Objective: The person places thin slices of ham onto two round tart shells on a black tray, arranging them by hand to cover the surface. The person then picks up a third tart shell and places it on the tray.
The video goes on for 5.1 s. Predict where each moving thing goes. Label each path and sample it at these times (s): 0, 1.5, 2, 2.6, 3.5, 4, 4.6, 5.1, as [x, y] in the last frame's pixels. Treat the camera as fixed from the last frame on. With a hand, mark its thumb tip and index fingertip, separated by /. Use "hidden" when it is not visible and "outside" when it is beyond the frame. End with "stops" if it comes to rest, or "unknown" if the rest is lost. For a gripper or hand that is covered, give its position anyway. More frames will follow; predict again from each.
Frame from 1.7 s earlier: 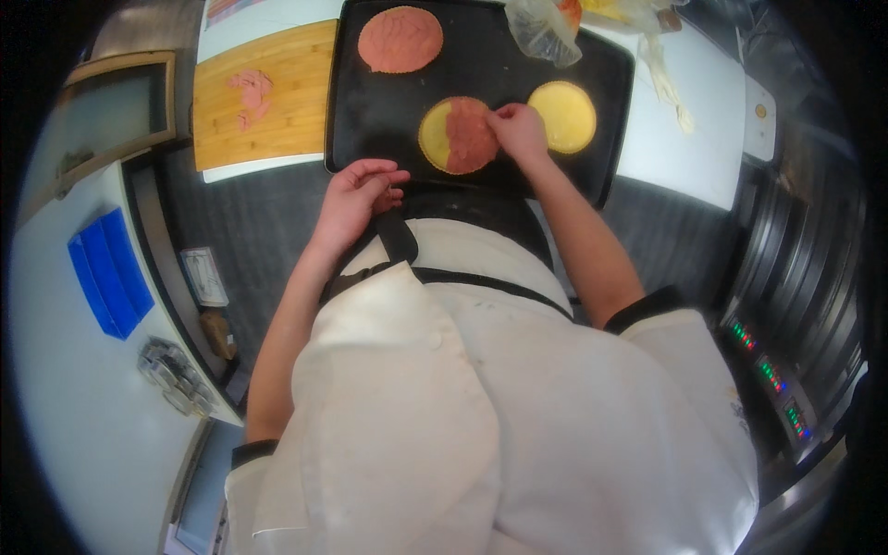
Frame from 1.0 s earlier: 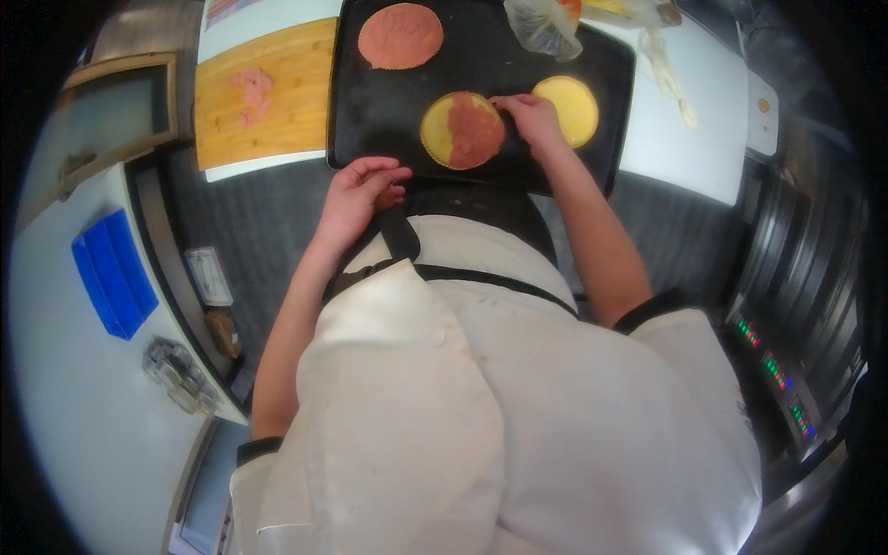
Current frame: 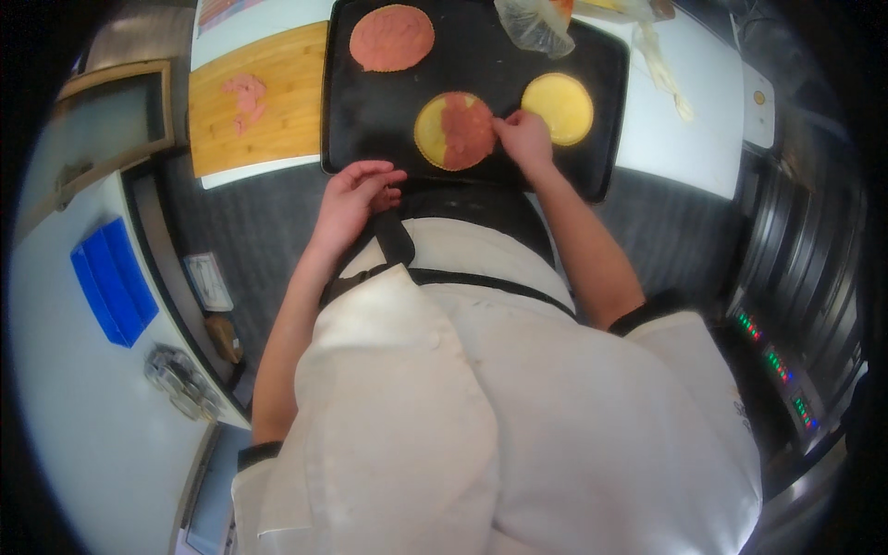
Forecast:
small bunch of pink ham slices: [377, 187] [375, 184] [376, 188] [382, 188] [401, 185] [384, 177] [379, 176] [409, 158]
thin pink ham slice: [490, 128] [477, 116] [483, 109] hidden hidden hidden hidden hidden
thin pink ham slice: hidden hidden hidden hidden [432, 164] [471, 113] [453, 112] [444, 107]
left hand: [382, 174]/[389, 167] [364, 164]/[382, 154] [365, 169]/[383, 159] [367, 166]/[386, 156] [406, 173]/[414, 166] [378, 160]/[385, 151] [383, 158]/[391, 162] [411, 139]/[421, 143]
right hand: [495, 122]/[507, 130] [471, 113]/[473, 113] [477, 95]/[479, 91] [437, 120]/[438, 107] [437, 168]/[437, 162] [477, 114]/[482, 114] [455, 103]/[469, 102] [422, 143]/[427, 147]

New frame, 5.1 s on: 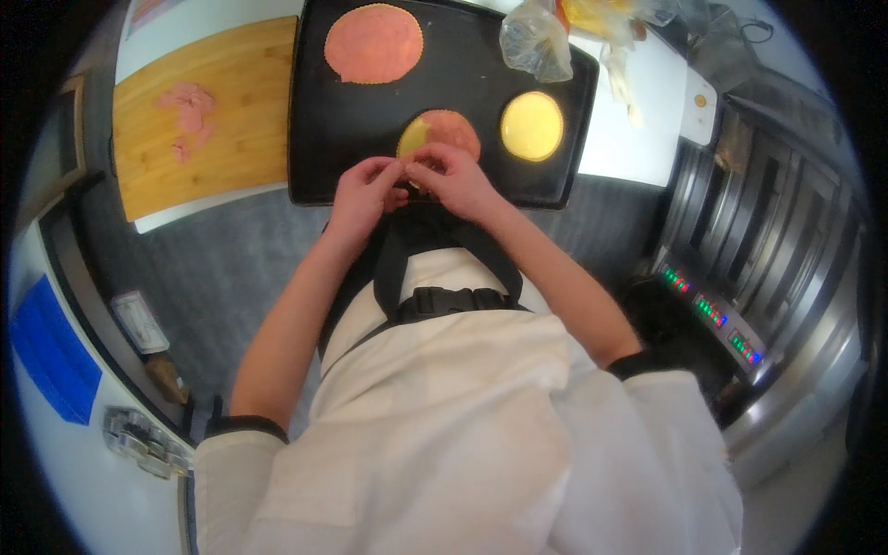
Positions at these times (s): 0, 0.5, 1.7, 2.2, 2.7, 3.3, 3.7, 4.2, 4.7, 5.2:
small bunch of pink ham slices: [394, 182] [390, 189] [390, 184] [403, 187] [382, 193] [376, 195] [398, 182] hidden hidden hidden
left hand: [399, 162]/[403, 164] [396, 175]/[400, 169] [380, 165]/[402, 162] [408, 175]/[409, 180] [383, 174]/[390, 175] [369, 169]/[383, 169] [381, 156]/[392, 156] [367, 158]/[369, 146] [350, 160]/[352, 145] [305, 189]/[318, 177]
right hand: [412, 166]/[411, 169] [428, 133]/[428, 132] [403, 190]/[400, 170] [424, 169]/[425, 167] [431, 135]/[433, 133] [423, 145]/[426, 138] [403, 196]/[400, 178] [404, 183]/[401, 166] [416, 163]/[419, 159] [412, 144]/[414, 140]

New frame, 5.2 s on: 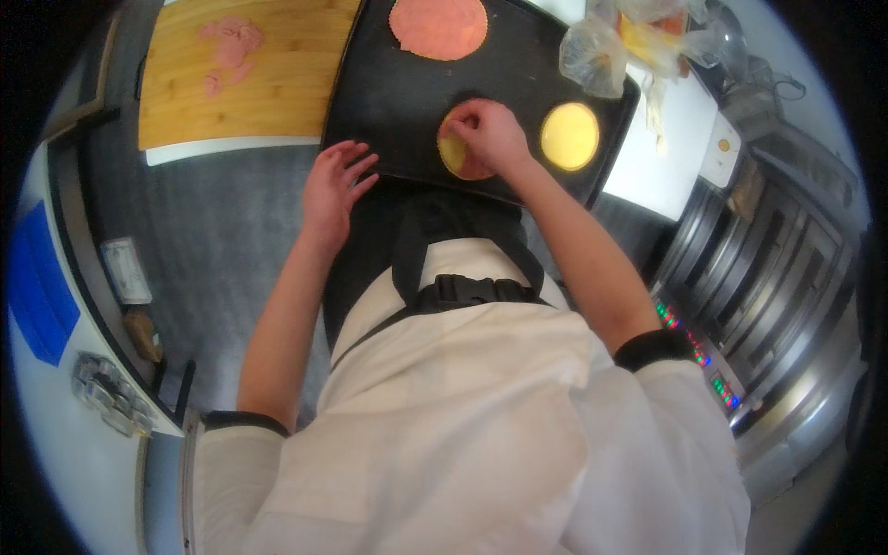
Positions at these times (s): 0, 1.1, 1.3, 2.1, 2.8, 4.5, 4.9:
handful of pink ham strips: [233, 50] [231, 48] [223, 44] [369, 81] [420, 150] [411, 173] [428, 177]
left hand: [337, 151]/[351, 142] [256, 45]/[237, 30] [237, 34]/[235, 30] [349, 73]/[361, 76] [425, 135]/[429, 140] [412, 164]/[414, 170] [430, 170]/[432, 174]
right hand: [452, 128]/[454, 125] [496, 178]/[506, 181] [498, 179]/[508, 181] [407, 98]/[410, 81] [478, 129]/[473, 124] [434, 171]/[433, 168] [441, 182]/[440, 176]

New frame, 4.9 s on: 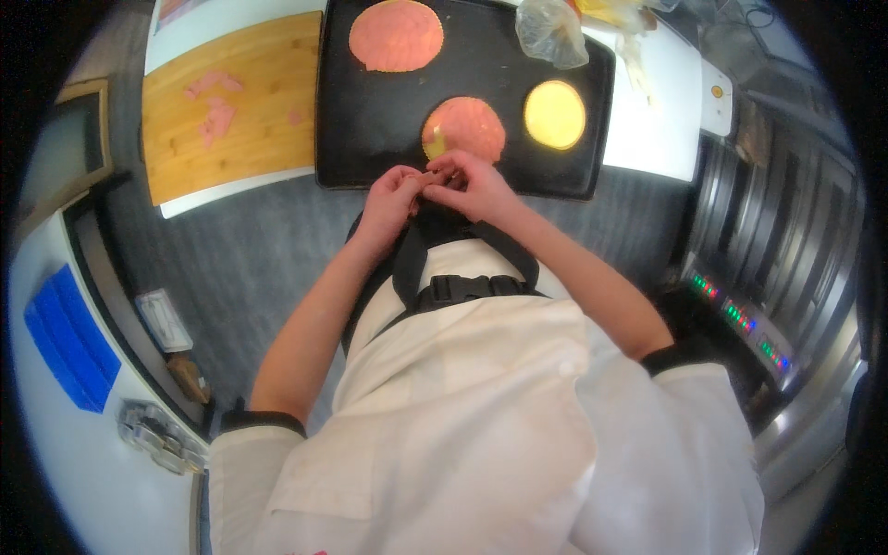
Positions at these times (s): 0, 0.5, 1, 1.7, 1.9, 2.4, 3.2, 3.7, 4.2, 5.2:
handful of pink ham strips: [420, 185] [407, 195] [402, 199] [405, 198] [410, 187] [415, 184] [405, 192] [401, 195] [420, 196] [407, 201]
left hand: [421, 178]/[425, 181] [411, 181]/[415, 180] [403, 183]/[407, 183] [403, 178]/[410, 181] [401, 171]/[418, 178] [412, 167]/[423, 171] [408, 181]/[410, 180] [405, 183]/[407, 183] [422, 185]/[429, 191] [409, 183]/[415, 188]
right hand: [431, 186]/[431, 181] [453, 155]/[452, 156] [445, 130]/[448, 124] [450, 134]/[462, 122] [414, 193]/[414, 178] [431, 171]/[430, 167] [455, 156]/[451, 149] [439, 143]/[439, 135] [426, 191]/[433, 183] [451, 145]/[455, 135]

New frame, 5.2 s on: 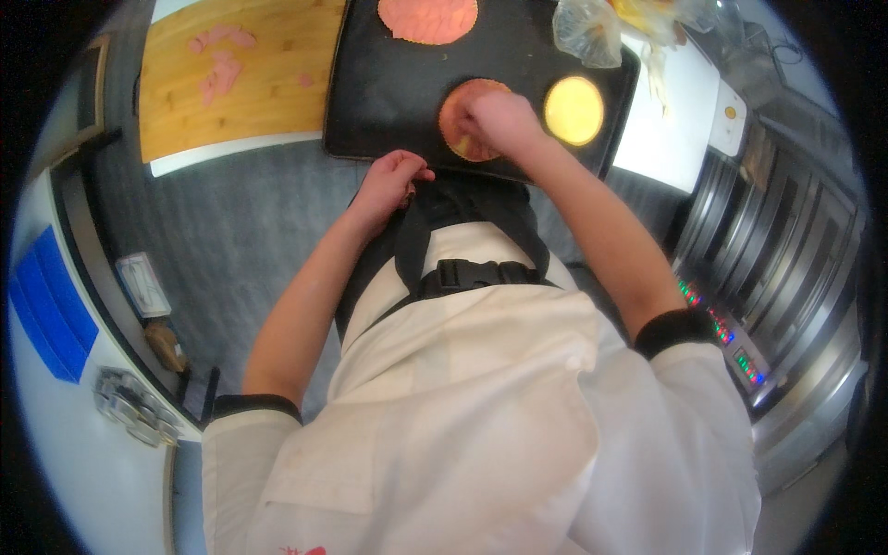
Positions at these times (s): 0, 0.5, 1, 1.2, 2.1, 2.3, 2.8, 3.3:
handful of pink ham strips: [415, 178] [419, 164] hidden hidden [455, 157] [450, 180] [425, 167] [425, 167]
thin pink ham slice: hidden hidden hidden hidden [462, 154] [476, 172] [464, 144] [456, 143]
left hand: [419, 159]/[424, 165] [408, 143]/[433, 151] [424, 136]/[444, 139] [432, 131]/[452, 131] [455, 160]/[451, 163] [451, 169]/[450, 170] [431, 161]/[427, 164] [432, 158]/[420, 169]
right hand: [467, 125]/[472, 116] [424, 171]/[424, 154] [431, 167]/[432, 147] [444, 157]/[437, 140] [464, 165]/[462, 168] [479, 179]/[475, 183] [468, 148]/[468, 152] [461, 143]/[464, 143]

